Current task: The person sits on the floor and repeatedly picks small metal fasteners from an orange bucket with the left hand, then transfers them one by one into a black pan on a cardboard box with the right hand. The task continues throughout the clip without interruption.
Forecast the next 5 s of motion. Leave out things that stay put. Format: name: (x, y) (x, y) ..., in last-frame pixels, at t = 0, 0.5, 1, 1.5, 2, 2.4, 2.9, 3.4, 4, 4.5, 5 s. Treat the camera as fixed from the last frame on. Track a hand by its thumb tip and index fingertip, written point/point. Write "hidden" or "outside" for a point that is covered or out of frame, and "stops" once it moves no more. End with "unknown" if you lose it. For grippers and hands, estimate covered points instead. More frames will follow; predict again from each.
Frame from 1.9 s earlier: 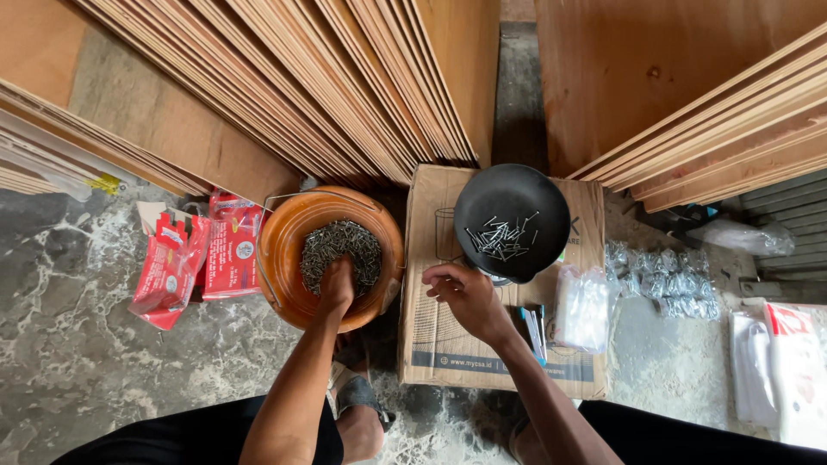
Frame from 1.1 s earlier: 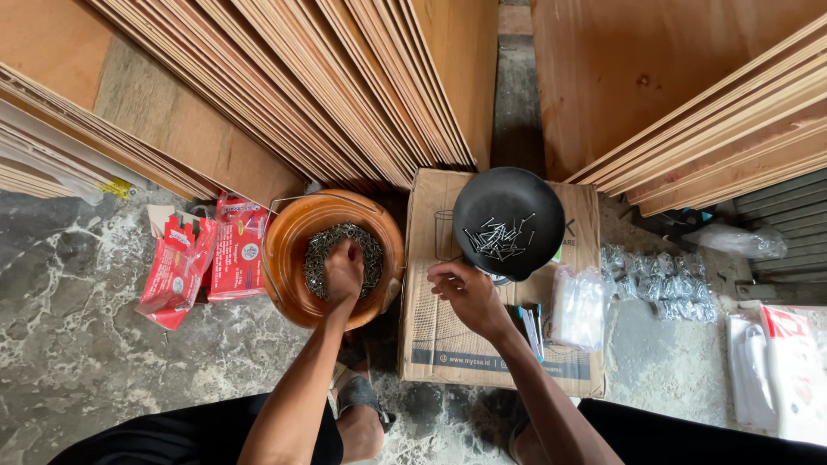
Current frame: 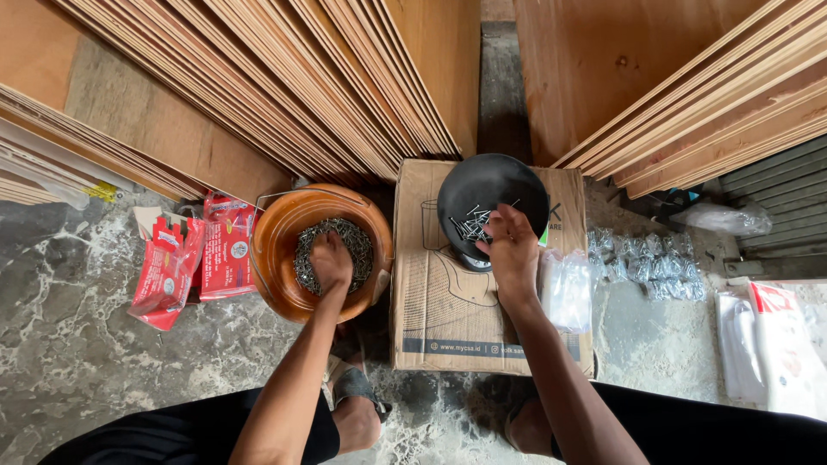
small bunch of metal nails: hidden hidden hidden hidden (360, 218) (471, 225) (479, 225) hidden hidden hidden hidden
left hand: (335, 234)/(342, 245) (336, 275)/(337, 253) (351, 271)/(354, 279) (340, 280)/(345, 280) (366, 215)/(366, 213) (471, 236)/(468, 223) (349, 260)/(344, 256) (351, 279)/(353, 281) (343, 276)/(344, 288) (340, 263)/(342, 254) (456, 227)/(458, 233)
right hand: (497, 220)/(499, 208) (433, 239)/(426, 225) (423, 250)/(414, 240) (424, 254)/(414, 246) (438, 252)/(427, 239) (493, 210)/(471, 209) (491, 224)/(484, 205) (439, 248)/(422, 233) (428, 257)/(416, 243) (430, 260)/(421, 245) (477, 220)/(456, 217)

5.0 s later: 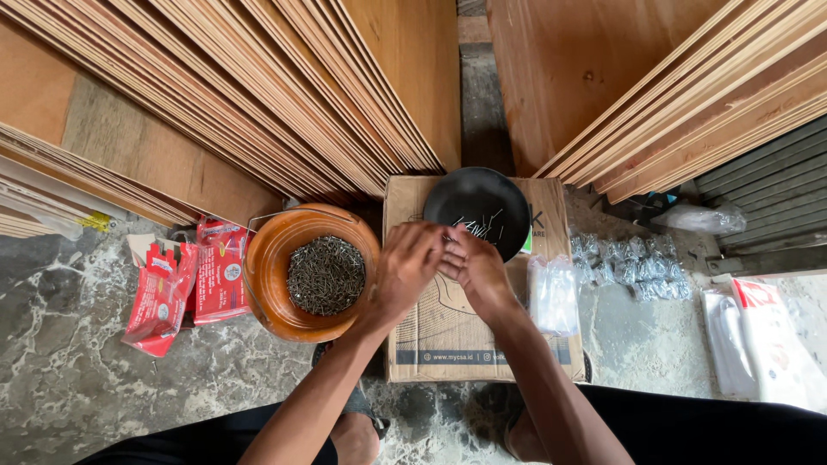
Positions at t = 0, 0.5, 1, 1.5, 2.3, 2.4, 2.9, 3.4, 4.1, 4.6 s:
small bunch of metal nails: (447, 238) (471, 235) hidden hidden hidden hidden hidden hidden hidden hidden
small bunch of metal nails: hidden hidden hidden hidden hidden hidden (421, 234) (460, 242) hidden hidden
left hand: (439, 238)/(441, 243) (364, 231)/(367, 225) (332, 293)/(336, 282) (333, 296)/(337, 295) (335, 288)/(334, 282) (340, 280)/(333, 273) (414, 242)/(415, 238) (379, 244)/(379, 233) (331, 297)/(337, 283) (336, 304)/(338, 298)
right hand: (459, 230)/(440, 229) (486, 221)/(477, 217) (422, 267)/(411, 255) (403, 284)/(392, 275) (406, 284)/(393, 276) (407, 283)/(394, 276) (440, 232)/(438, 230) (473, 230)/(461, 229) (421, 261)/(412, 250) (400, 285)/(388, 275)

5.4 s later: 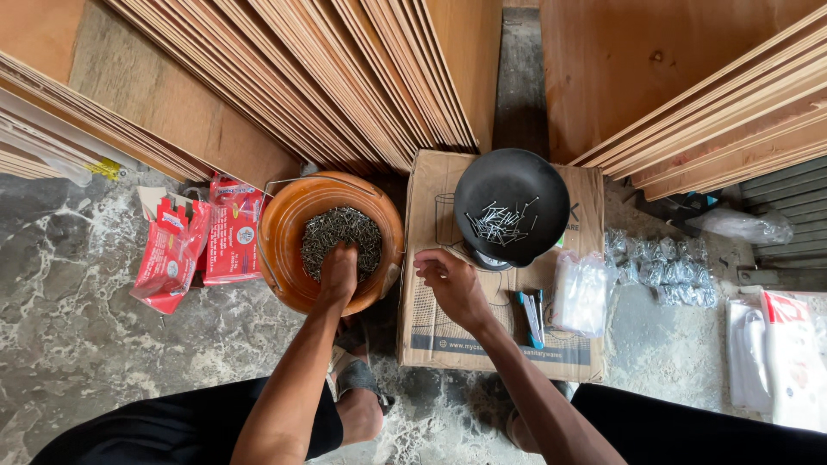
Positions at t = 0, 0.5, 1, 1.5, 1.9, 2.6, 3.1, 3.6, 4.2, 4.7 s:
left hand: (354, 268)/(357, 265) (403, 222)/(408, 218) (461, 241)/(470, 236) (350, 249)/(351, 235) (342, 274)/(348, 256) (351, 265)/(356, 273) (346, 281)/(352, 267) (369, 241)/(374, 216) (474, 249)/(484, 243) (355, 242)/(361, 233)
right hand: (429, 268)/(415, 260) (443, 241)/(429, 238) (492, 209)/(467, 216) (515, 211)/(505, 208) (444, 249)/(435, 236) (418, 268)/(410, 256) (415, 262)/(411, 256) (435, 242)/(423, 242) (512, 206)/(478, 213) (521, 207)/(516, 204)

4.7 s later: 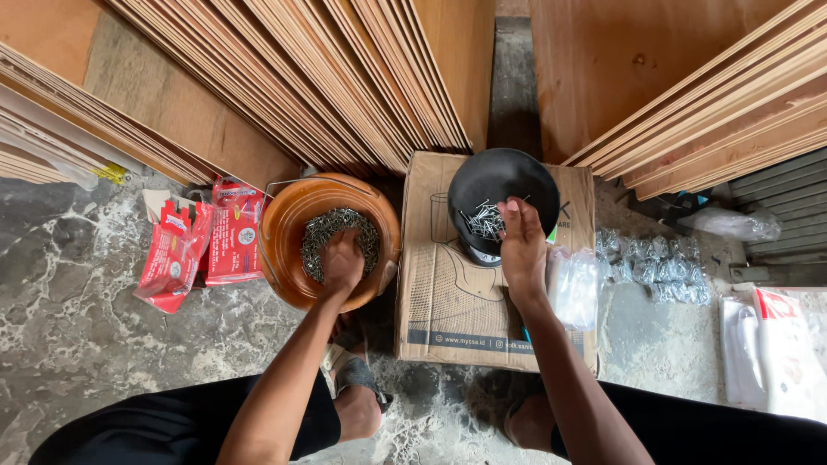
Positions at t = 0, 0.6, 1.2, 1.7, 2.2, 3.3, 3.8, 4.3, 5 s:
left hand: (355, 242)/(360, 233) (345, 266)/(352, 257) (358, 269)/(361, 278) (354, 258)/(358, 274) (346, 266)/(347, 264) (406, 218)/(411, 217) (347, 269)/(356, 256) (354, 263)/(361, 264) (354, 257)/(354, 262)
right hand: (513, 203)/(508, 200) (444, 222)/(431, 223) (423, 243)/(413, 249) (423, 242)/(414, 248) (426, 241)/(417, 247) (510, 201)/(491, 205) (463, 221)/(446, 221) (426, 243)/(417, 242) (425, 243)/(415, 243)

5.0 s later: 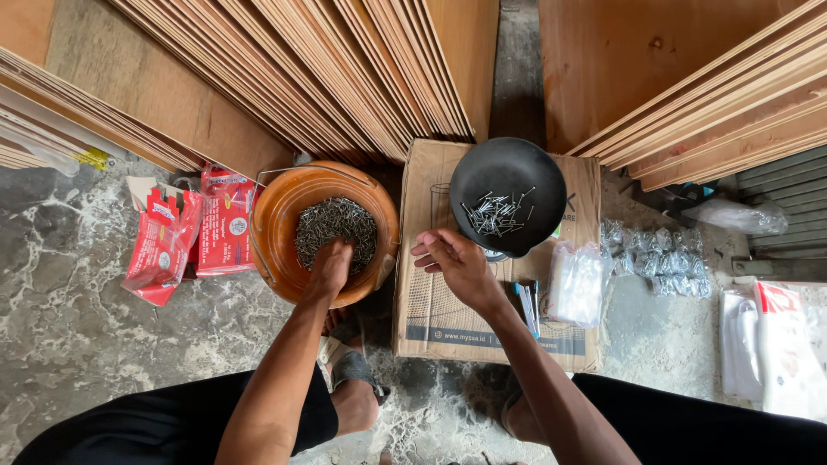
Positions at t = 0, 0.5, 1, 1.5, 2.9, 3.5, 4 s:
small bunch of metal nails: hidden hidden (448, 202) (502, 228) hidden hidden hidden
left hand: (352, 248)/(351, 253) (342, 246)/(347, 239) (443, 216)/(452, 209) (429, 212)/(438, 203) (354, 268)/(356, 274) (351, 258)/(354, 269) (354, 248)/(357, 239)
right hand: (427, 238)/(417, 237) (429, 237)/(418, 238) (469, 215)/(451, 213) (513, 201)/(493, 201) (430, 260)/(418, 254) stops

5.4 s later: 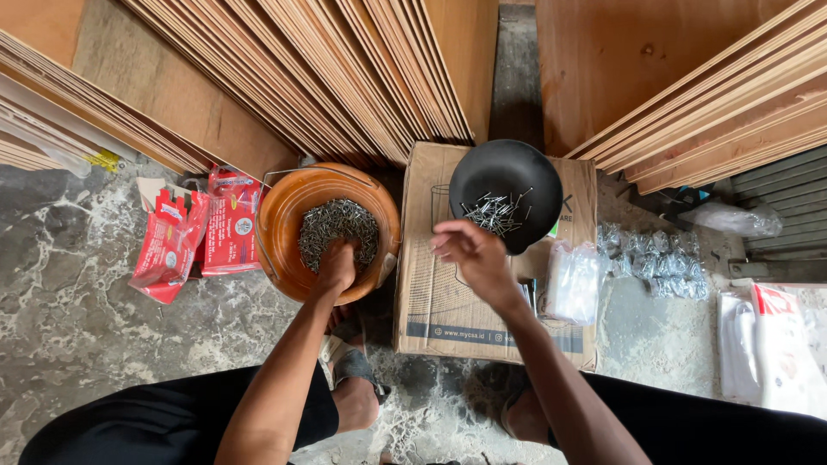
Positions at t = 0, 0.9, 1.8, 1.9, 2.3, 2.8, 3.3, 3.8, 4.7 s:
small bunch of metal nails: hidden hidden hidden hidden (342, 222) (465, 219) (498, 216) hidden hidden
left hand: (351, 258)/(360, 248) (355, 265)/(359, 270) (349, 252)/(357, 239) (351, 243)/(358, 231) (352, 235)/(359, 229) (457, 226)/(461, 224) (393, 199)/(398, 199) (345, 267)/(354, 252) (353, 267)/(360, 257)
right hand: (445, 240)/(436, 230) (431, 253)/(422, 246) (430, 252)/(421, 245) (428, 251)/(419, 244) (427, 254)/(420, 246) (487, 206)/(454, 214) (522, 196)/(503, 200) (446, 222)/(437, 221) (420, 246)/(415, 249)

